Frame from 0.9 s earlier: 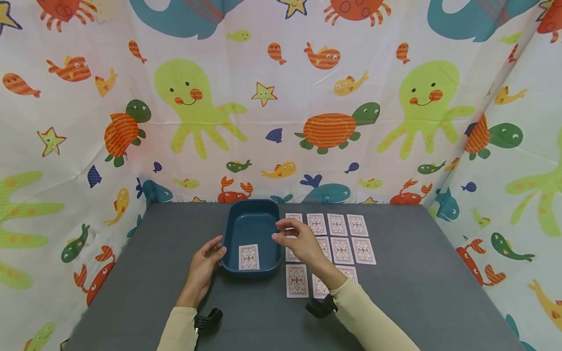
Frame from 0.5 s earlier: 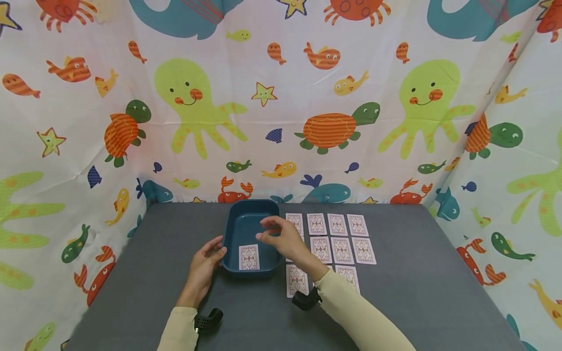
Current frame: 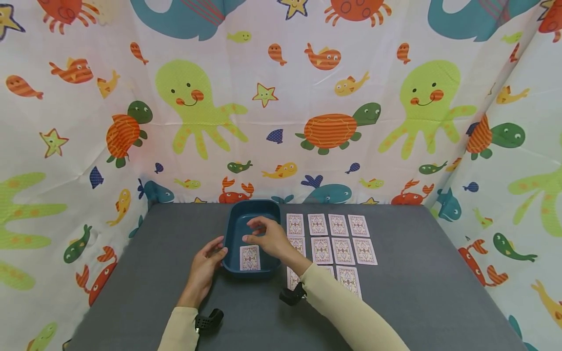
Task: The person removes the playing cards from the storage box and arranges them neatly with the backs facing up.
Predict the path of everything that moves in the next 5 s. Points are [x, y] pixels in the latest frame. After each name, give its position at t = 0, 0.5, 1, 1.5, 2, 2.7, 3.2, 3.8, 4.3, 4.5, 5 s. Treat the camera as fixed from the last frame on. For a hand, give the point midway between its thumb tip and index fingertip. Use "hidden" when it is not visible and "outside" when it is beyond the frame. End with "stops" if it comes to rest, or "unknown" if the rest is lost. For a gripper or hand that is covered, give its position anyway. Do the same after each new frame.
red-patterned playing card: [249, 257] [249, 257] [247, 259] [245, 259] [244, 259] [244, 258] [243, 258] [241, 251] [247, 242] [252, 243] [269, 245]
right hand: [248, 230] [248, 234] [250, 243] [250, 248] [251, 253] [248, 251] [248, 248] [249, 236] [256, 226] [260, 227] [278, 227]

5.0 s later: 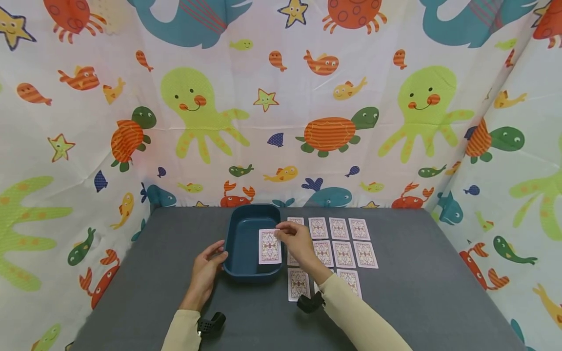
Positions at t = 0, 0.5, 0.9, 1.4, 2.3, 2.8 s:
red-patterned playing card: [270, 247] [286, 254] [305, 259] [330, 265] [368, 285] [376, 286]
right hand: [278, 229] [293, 236] [311, 241] [336, 247] [374, 265] [380, 269]

